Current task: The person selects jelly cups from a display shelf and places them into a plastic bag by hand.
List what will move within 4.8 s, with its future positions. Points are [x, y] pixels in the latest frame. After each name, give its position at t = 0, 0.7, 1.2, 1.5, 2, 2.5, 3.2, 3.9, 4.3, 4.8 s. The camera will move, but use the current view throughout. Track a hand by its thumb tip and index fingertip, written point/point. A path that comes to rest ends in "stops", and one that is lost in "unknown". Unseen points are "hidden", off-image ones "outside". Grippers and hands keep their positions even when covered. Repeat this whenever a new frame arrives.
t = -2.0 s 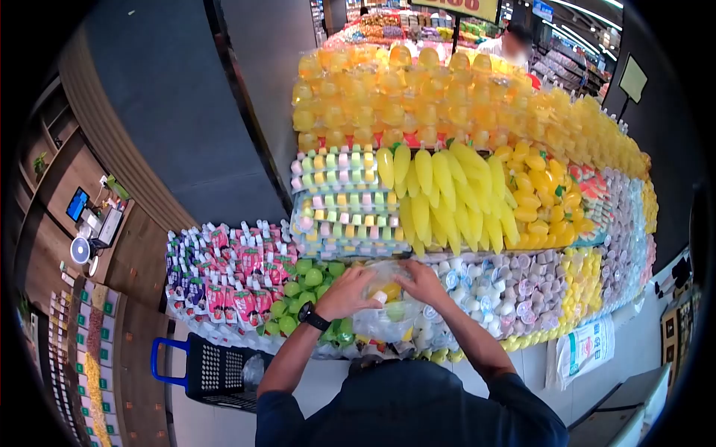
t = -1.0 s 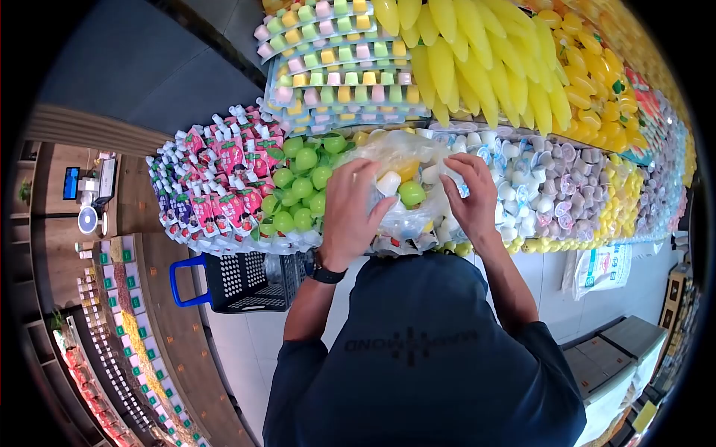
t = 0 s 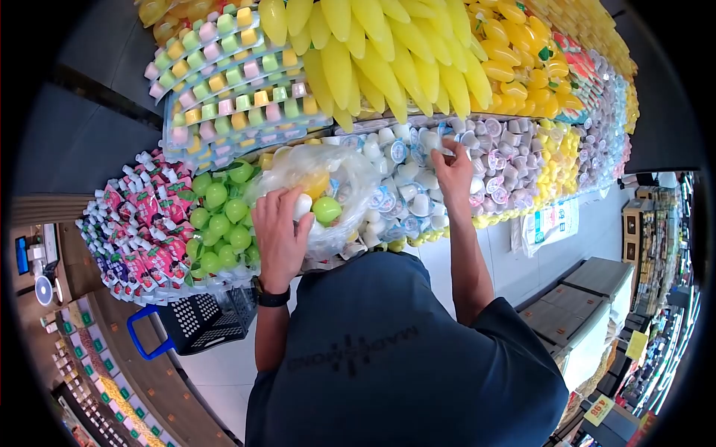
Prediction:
clear plastic bag: [319, 196] [309, 194] [310, 201] [316, 198] [316, 196] [307, 196] [303, 194] [287, 200] [294, 205] [297, 202]
white jelly cup with blue lid: [302, 206] [302, 206] [345, 181] [433, 135] hidden hidden hidden hidden hidden hidden
green apple-shaped jelly: [327, 209] [327, 209] [327, 209] [327, 209] [327, 209] [327, 209] [326, 208] [319, 202] [228, 211] [203, 215]
left hand: [309, 216]/[299, 189] [305, 224]/[289, 202] [315, 223]/[293, 194] [317, 221]/[297, 194] [313, 219]/[286, 190] [313, 234]/[282, 191] [309, 236]/[281, 189] [297, 235]/[282, 198] [210, 231]/[210, 219] [198, 231]/[188, 224]
right hand: [440, 149]/[446, 140] [324, 215]/[319, 198] [345, 192]/[347, 169] [437, 146]/[442, 135] [390, 179]/[386, 166] [337, 188]/[333, 177] [332, 216]/[327, 194] [324, 217]/[316, 184] [326, 201]/[323, 178] [318, 202]/[307, 184]

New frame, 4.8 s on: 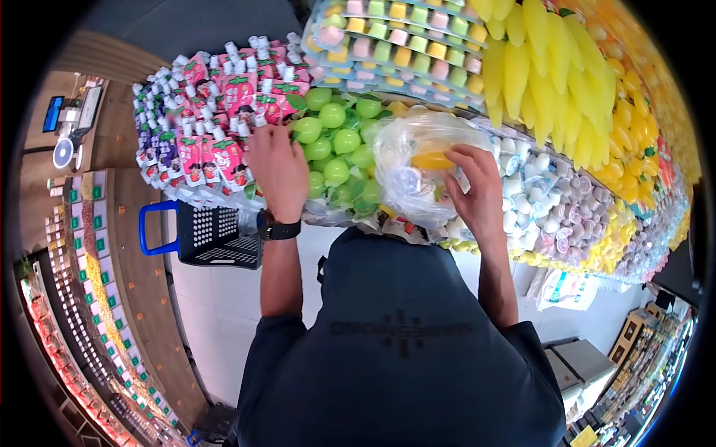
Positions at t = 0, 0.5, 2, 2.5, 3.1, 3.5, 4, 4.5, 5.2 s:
orange mango-shaped jelly: [432, 160] [433, 160] [655, 148] [642, 120] hidden hidden hidden hidden hidden
white jelly cup with blue lid: [407, 181] [407, 181] [407, 181] [407, 181] [407, 181] [410, 183] [425, 202] [548, 174] hidden
left hand: [295, 143]/[288, 131] [295, 139]/[282, 136] [432, 203]/[439, 174] [428, 202]/[439, 172] [402, 195]/[410, 158] [393, 188]/[406, 154] [389, 185]/[402, 155] [394, 183]/[407, 157] [378, 173]/[392, 155]
right hand: [447, 176]/[449, 155] [438, 175]/[437, 145] [654, 159]/[660, 159] [636, 113]/[645, 109] [458, 191]/[460, 176] [413, 197]/[410, 169] [425, 200]/[432, 192] [545, 178]/[551, 179] [427, 193]/[426, 175]

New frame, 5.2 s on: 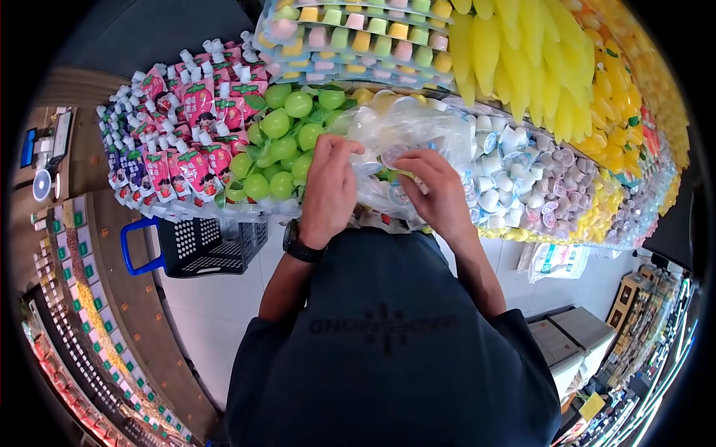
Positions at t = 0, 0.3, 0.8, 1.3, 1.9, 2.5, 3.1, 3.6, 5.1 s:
clear plastic bag: [408, 154] [408, 150] [411, 157] [411, 158] [408, 153] [403, 148] [402, 151] [400, 141] [400, 141]
white jelly cup with blue lid: hidden [373, 174] [517, 153] [539, 167] [521, 163] hidden hidden hidden hidden
left hand: [346, 167]/[359, 146] [347, 165]/[352, 151] [353, 165]/[356, 151] [392, 191]/[399, 182] [389, 191]/[394, 177] [392, 204]/[394, 174] [382, 200]/[384, 184] [405, 211]/[412, 161] [405, 209]/[393, 159]
right hand: [401, 182]/[397, 164] [379, 177]/[380, 165] [520, 160]/[527, 161] [540, 170]/[545, 175] [533, 159]/[535, 151] [405, 210]/[406, 183] [406, 213]/[412, 197] [420, 179]/[426, 172] [420, 171]/[413, 165]

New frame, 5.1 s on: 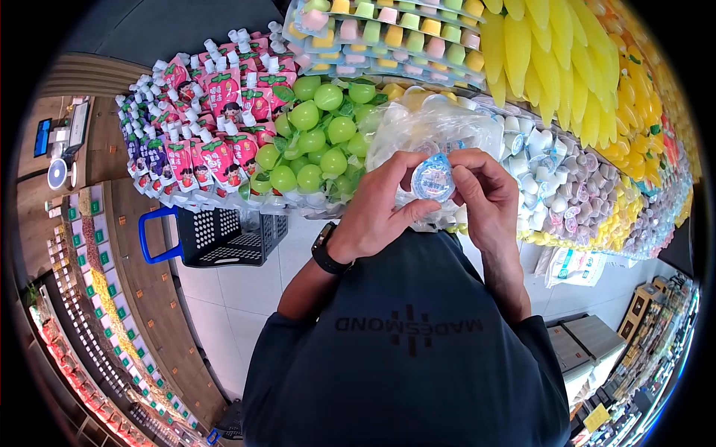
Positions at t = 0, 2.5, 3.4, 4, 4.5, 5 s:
white jelly cup with blue lid: [433, 181] [424, 164] [423, 164] [425, 165] [424, 165] [428, 173]
right hand: [455, 170]/[448, 163] [437, 180]/[436, 182] [434, 179]/[434, 181] [430, 180]/[429, 183] [431, 182]/[428, 183] [436, 187]/[436, 188]

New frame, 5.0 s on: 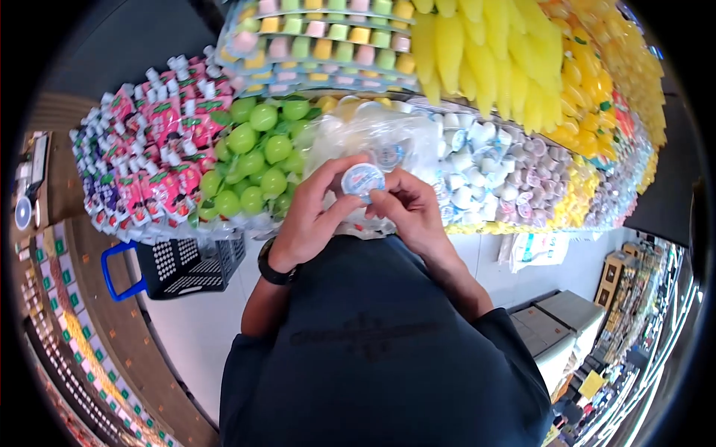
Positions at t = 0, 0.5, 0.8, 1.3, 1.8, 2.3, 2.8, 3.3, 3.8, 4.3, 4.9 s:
white jelly cup with blue lid: [362, 182] [478, 156] [469, 155] hidden hidden hidden hidden hidden hidden hidden hidden
white jelly cup with blue lid: hidden hidden hidden hidden [355, 201] [366, 194] [366, 191] [364, 185] [363, 185] [363, 185] [366, 179]
left hand: [358, 199]/[363, 160] [360, 207]/[372, 176] [344, 197]/[353, 171] [339, 200]/[346, 192] [336, 201]/[343, 193] [345, 201]/[353, 173] [366, 213]/[363, 164] [365, 207]/[361, 160] [353, 207]/[358, 162] [352, 206]/[358, 162] [356, 202]/[357, 163]
right hand: [371, 195]/[372, 196] [475, 159]/[472, 167] [467, 160]/[469, 160] [368, 201]/[364, 187] [365, 214]/[360, 195] [366, 209]/[372, 188] [379, 204]/[378, 176] [372, 198]/[369, 165] [373, 197]/[367, 163] [371, 197]/[366, 164] [380, 185]/[382, 180]

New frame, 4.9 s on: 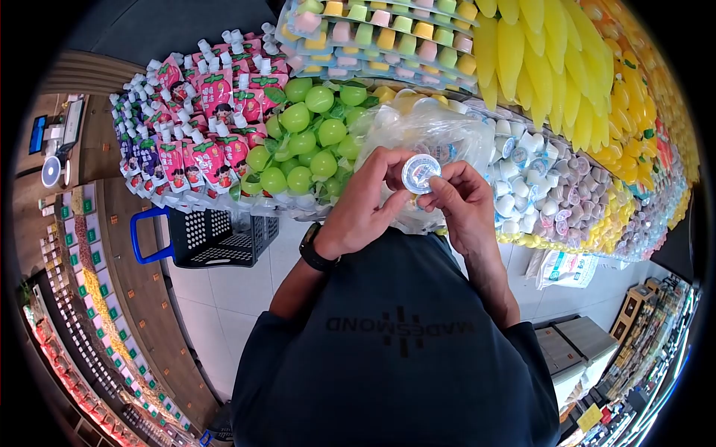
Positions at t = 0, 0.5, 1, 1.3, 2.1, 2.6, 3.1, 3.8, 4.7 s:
clear plastic bag: [428, 143] [428, 143] [428, 143] [428, 143] [431, 157] [424, 147] stops
white jelly cup with blue lid: [421, 173] [417, 171] [435, 176] [534, 167] [539, 168] hidden hidden hidden hidden
green apple-shaped jelly: [414, 177] [414, 177] [414, 177] [414, 177] [414, 177] [421, 180] [420, 180] [418, 196] [398, 194]
left hand: [408, 195]/[414, 157] [407, 191]/[417, 152] [408, 193]/[419, 156] [400, 192]/[416, 163] [396, 187]/[408, 162] [404, 196]/[414, 168] [400, 195]/[410, 164] [397, 185]/[406, 172] [371, 194]/[378, 179]
right hand: [434, 182]/[436, 177] [429, 185]/[430, 183] [443, 186]/[447, 186] [532, 179]/[533, 183] [542, 168]/[542, 168] [416, 195]/[422, 175] [417, 191]/[430, 174] [423, 205]/[417, 178] [427, 191]/[417, 174]

